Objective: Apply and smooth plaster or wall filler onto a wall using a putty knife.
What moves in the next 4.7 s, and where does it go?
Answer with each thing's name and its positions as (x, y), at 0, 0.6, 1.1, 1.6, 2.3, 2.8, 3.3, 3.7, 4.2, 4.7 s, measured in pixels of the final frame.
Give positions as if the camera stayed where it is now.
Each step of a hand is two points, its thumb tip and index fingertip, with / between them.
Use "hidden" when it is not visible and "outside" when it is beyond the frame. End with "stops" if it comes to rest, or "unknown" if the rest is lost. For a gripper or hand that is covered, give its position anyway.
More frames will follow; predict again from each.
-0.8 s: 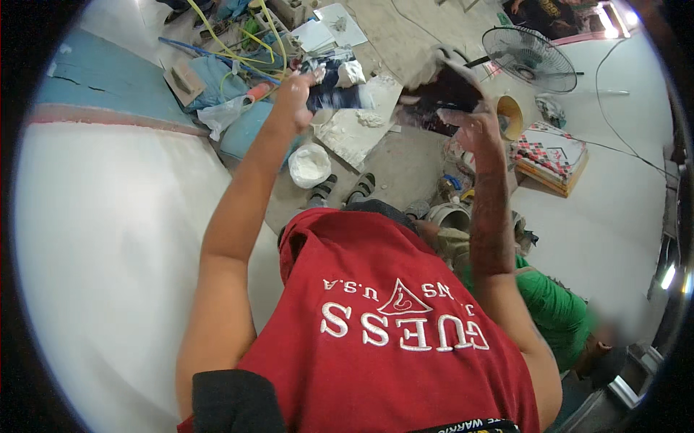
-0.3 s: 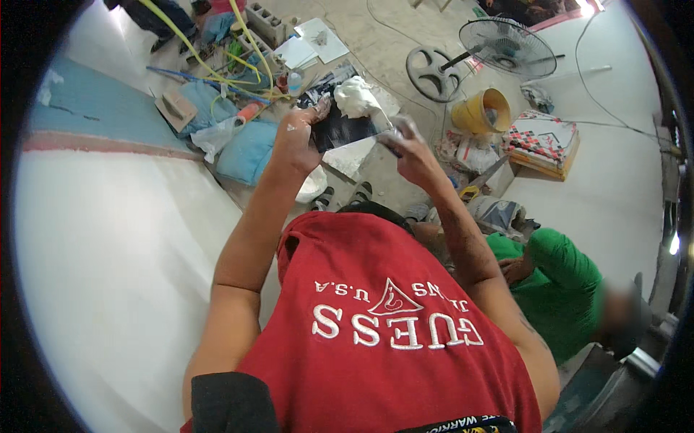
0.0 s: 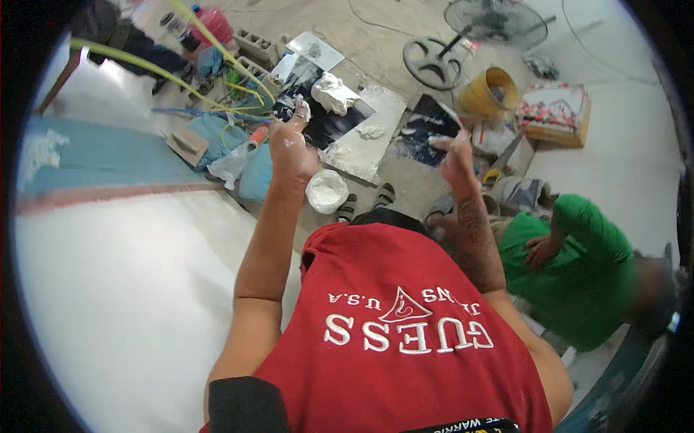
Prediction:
dark steel putty blade: (322, 104) (380, 111) (384, 130) (334, 102) (350, 124) (347, 129) (344, 118) (329, 122) stops
dark steel putty blade: (427, 131) (414, 131) (416, 133) (447, 134) (421, 109) (405, 134) (394, 141) (395, 117) (348, 144) (358, 140)
left hand: (310, 110)/(322, 111) (372, 134)/(372, 129) (354, 141)/(388, 120) (310, 119)/(321, 105) (343, 124)/(334, 130) (340, 125)/(338, 128) (324, 114)/(328, 116) (315, 115)/(319, 116) (325, 115)/(324, 124) (318, 110)/(323, 110)
right hand: (436, 141)/(431, 112) (424, 122)/(419, 119) (425, 127)/(416, 124) (450, 163)/(446, 142) (417, 123)/(417, 112) (409, 158)/(404, 120) (394, 156)/(392, 132) (417, 138)/(390, 112) (375, 149)/(349, 139) (383, 135)/(358, 129)

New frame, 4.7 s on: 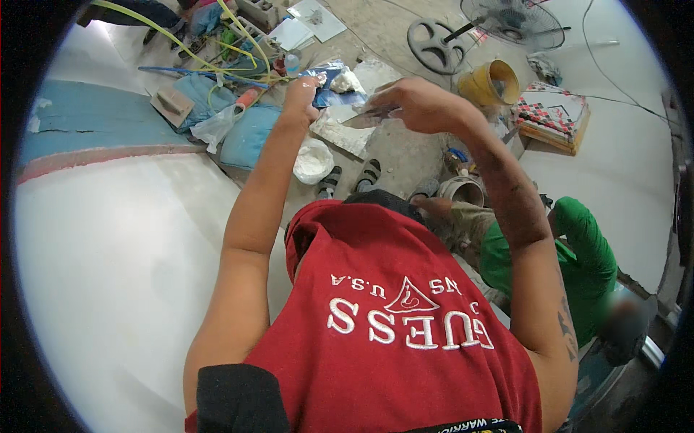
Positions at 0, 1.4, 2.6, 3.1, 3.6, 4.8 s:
dark steel putty blade: (336, 86) (350, 79) (339, 124) (321, 124) (359, 77) (334, 69)
dark steel putty blade: (371, 113) (418, 80) (375, 134) (357, 146) (476, 105) (433, 133)
left hand: (326, 76)/(331, 76) (343, 94)/(339, 83) (343, 101)/(345, 107) (331, 105)/(333, 113) (342, 66)/(353, 65) (309, 67)/(328, 61)
right hand: (400, 111)/(373, 101) (419, 98)/(414, 64) (388, 137)/(369, 116) (358, 148)/(348, 129) (482, 128)/(484, 122) (438, 147)/(435, 125)

